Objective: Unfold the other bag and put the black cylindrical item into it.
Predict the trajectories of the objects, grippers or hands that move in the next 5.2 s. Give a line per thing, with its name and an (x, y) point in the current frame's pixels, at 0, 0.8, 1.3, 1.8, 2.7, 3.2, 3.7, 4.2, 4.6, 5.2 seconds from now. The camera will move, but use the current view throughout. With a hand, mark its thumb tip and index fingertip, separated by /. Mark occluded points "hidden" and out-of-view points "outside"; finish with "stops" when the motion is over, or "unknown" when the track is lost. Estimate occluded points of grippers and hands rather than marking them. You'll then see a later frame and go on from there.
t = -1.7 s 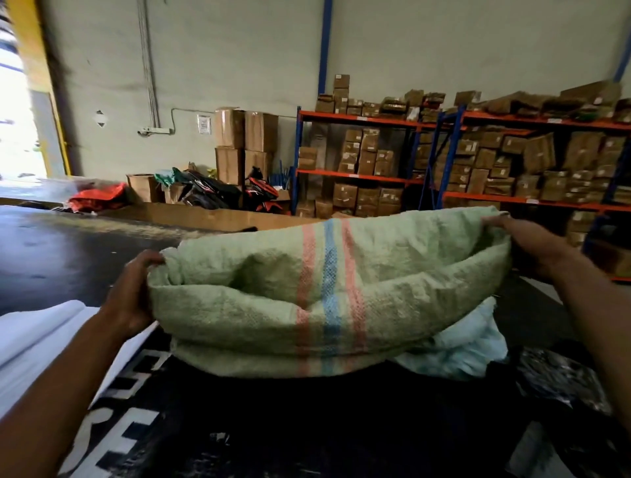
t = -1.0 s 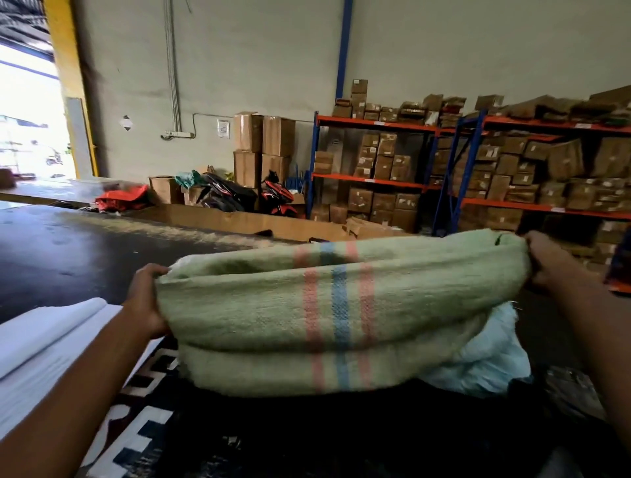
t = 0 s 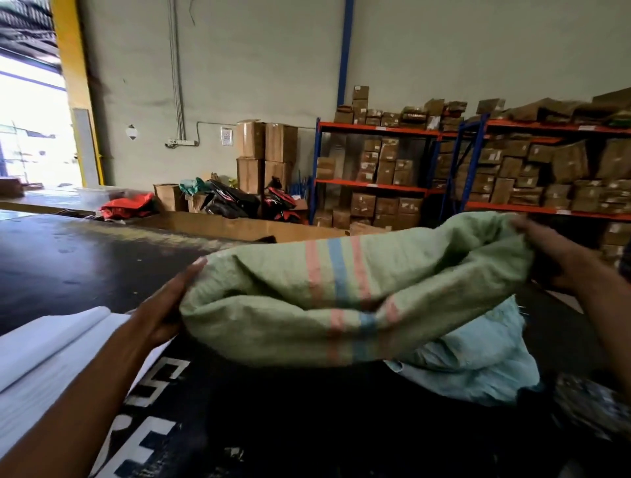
green woven sack with stripes: (350, 296) (344, 309) (282, 375) (311, 429) (325, 445) (325, 445) (325, 445) (325, 445) (325, 445) (314, 462)
black wrapped cylinder with white label: hidden hidden hidden hidden (628, 431) (626, 423) (401, 368) (289, 384) (302, 354) (293, 366)
black wrapped cylinder with white label: hidden hidden hidden hidden outside outside outside (333, 346) (340, 364) (335, 359)
left hand: (215, 267)/(228, 271) (190, 315)/(216, 315) (216, 366)/(202, 354) (299, 399)/(290, 396) (539, 404)/(523, 360) outside/(589, 393) (409, 399)/(390, 332) (280, 405)/(296, 362) (310, 376)/(296, 337) (264, 461)/(286, 455)
right hand: (501, 221)/(493, 231) (524, 215)/(518, 222) (309, 328)/(306, 319) (374, 408)/(374, 413) (610, 373)/(585, 353) outside (613, 399)/(558, 329) (327, 337)/(331, 333) (325, 380)/(344, 347) (333, 374)/(332, 342)

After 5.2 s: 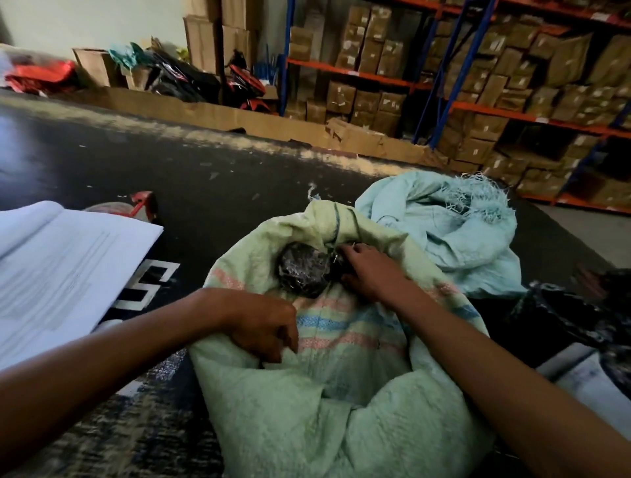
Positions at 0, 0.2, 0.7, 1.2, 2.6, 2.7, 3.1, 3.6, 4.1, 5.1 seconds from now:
green woven sack with stripes: (335, 355) (340, 350) (330, 351) (333, 356) (342, 353) (342, 353) (342, 353) (342, 353) (332, 375) (337, 392)
black wrapped cylinder with white label: (303, 268) (303, 268) (291, 261) stops
black wrapped cylinder with white label: (342, 261) (357, 252) (360, 256) (336, 262) (340, 258) stops
black wrapped cylinder with white label: hidden hidden hidden hidden outside outside (348, 314) (313, 308) (302, 303) (302, 303)
black wrapped cylinder with white label: hidden hidden hidden hidden outside outside (498, 289) (369, 309) (347, 319) (369, 298)
left hand: (283, 355)/(302, 348) (303, 342)/(314, 306) (280, 368)/(304, 320) (289, 366)/(301, 323) outside outside (352, 339)/(322, 279) (307, 331)/(299, 275) (311, 388)/(325, 387) (374, 335)/(381, 350)
right hand: (341, 275)/(338, 244) (317, 282)/(317, 243) (319, 276)/(311, 256) (329, 274)/(342, 262) outside outside (475, 271)/(478, 278) (349, 324)/(377, 297) (312, 332)/(308, 287) (384, 308)/(375, 278)

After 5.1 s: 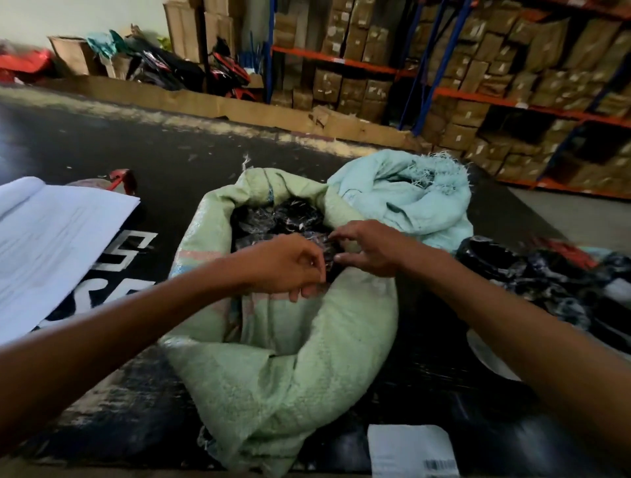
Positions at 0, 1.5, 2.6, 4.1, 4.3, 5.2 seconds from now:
black wrapped cylinder with white label: hidden (291, 267) (277, 300) (268, 259) stops
black wrapped cylinder with white label: (488, 264) (336, 244) (322, 293) (308, 273) (317, 270) (317, 270)
left hand: (319, 274)/(324, 284) (308, 207)/(247, 186) (295, 279)/(250, 259) (323, 309)/(315, 314) (383, 253)/(382, 254) (531, 265)/(533, 254)
right hand: (334, 258)/(329, 235) (370, 202)/(384, 206) (310, 291)/(340, 254) (290, 256)/(283, 235) (396, 235)/(387, 220) (625, 343)/(622, 322)

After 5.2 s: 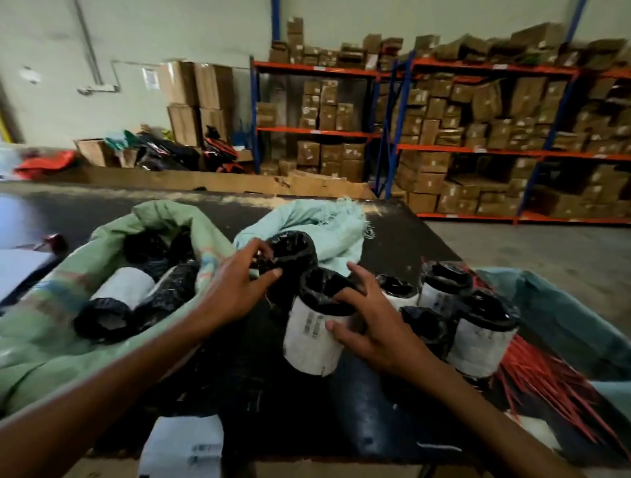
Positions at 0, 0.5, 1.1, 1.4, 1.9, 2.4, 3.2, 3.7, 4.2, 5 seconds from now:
green woven sack with stripes: (108, 310) (108, 310) (108, 310) (108, 310) (114, 322) (78, 316) (146, 291) (143, 302) (121, 302) (121, 302)
black wrapped cylinder with white label: (288, 261) (84, 293) (108, 329) (108, 331) (129, 332) (129, 330) (110, 319) stops
black wrapped cylinder with white label: (320, 322) (167, 246) (141, 257) (133, 262) (142, 261) (142, 261) (157, 237) (151, 235) (139, 227) (139, 227)
left hand: (278, 269)/(269, 259) (33, 303)/(19, 310) (67, 336)/(60, 335) (72, 336)/(61, 315) (108, 354)/(145, 301) (110, 333)/(143, 313) (77, 243)/(74, 241) (76, 248)/(71, 234) (209, 248)/(215, 228) (429, 298)/(435, 262)
right hand: (326, 321)/(325, 305) (161, 217)/(170, 207) (123, 276)/(123, 229) (106, 274)/(106, 246) (128, 388)/(134, 365) (99, 337)/(117, 335) (173, 248)/(166, 216) (171, 249)/(162, 209) (254, 258)/(252, 224) (478, 351)/(477, 312)

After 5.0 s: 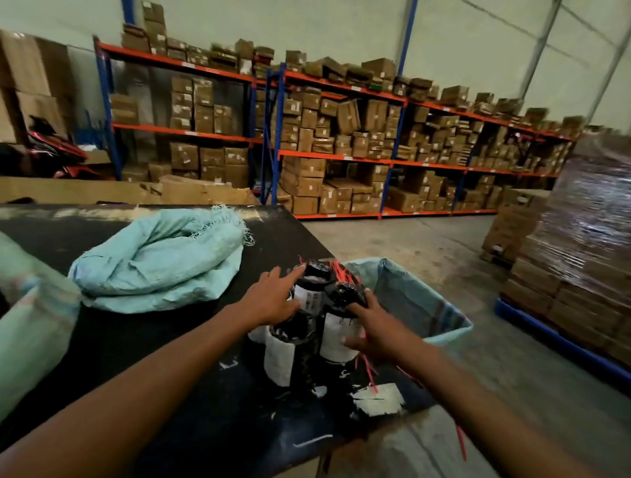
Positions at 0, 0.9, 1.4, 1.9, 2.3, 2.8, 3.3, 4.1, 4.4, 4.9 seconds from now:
black wrapped cylinder with white label: (313, 288) (59, 259) outside outside outside outside outside outside stops
black wrapped cylinder with white label: (342, 325) (143, 246) outside outside outside outside stops
black wrapped cylinder with white label: (258, 333) (258, 333) (258, 333) (258, 333) (258, 333) (258, 333) (258, 333) (258, 333) (258, 308) outside
black wrapped cylinder with white label: (289, 353) (289, 353) (289, 353) (289, 353) (289, 353) (289, 353) (289, 353) (289, 353) (287, 345) (85, 287)
left hand: (298, 299)/(302, 264) outside outside outside outside outside outside (191, 317)/(200, 282) (261, 334)/(255, 303) outside
right hand: (341, 339)/(339, 303) (130, 262)/(162, 228) outside outside outside outside outside (253, 309)/(257, 294) (284, 372)/(294, 341) (102, 268)/(127, 247)

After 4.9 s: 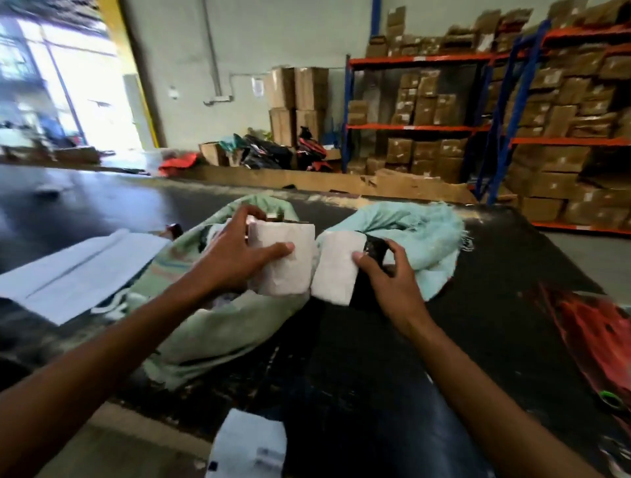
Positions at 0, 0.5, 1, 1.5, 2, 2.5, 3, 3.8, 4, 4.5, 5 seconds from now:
green woven sack with stripes: (217, 301) (217, 301) (210, 294) (177, 289) (185, 295) (188, 281) (324, 313) (418, 329) (414, 325) (410, 306) (413, 326)
black wrapped cylinder with white label: (281, 257) (206, 286) (329, 245) stops
black wrapped cylinder with white label: (347, 269) (211, 266) (62, 265) (62, 265) (62, 265) (62, 265) (62, 265) hidden hidden hidden hidden
left hand: (293, 245)/(267, 221) (193, 248)/(177, 249) (165, 245)/(172, 249) (118, 270)/(104, 254) (92, 303)/(90, 300) (99, 251)/(106, 240) (237, 245)/(239, 235) (260, 244)/(247, 248) (276, 234)/(262, 233) (246, 213)/(221, 188) (298, 203)/(300, 220)
right hand: (353, 253)/(371, 237) (236, 237)/(267, 245) (272, 221)/(288, 247) (241, 271)/(242, 278) (275, 245)/(310, 235) (274, 247)/(277, 237) (445, 248)/(430, 245) outside (593, 264)/(607, 266) outside (579, 275)/(552, 283)

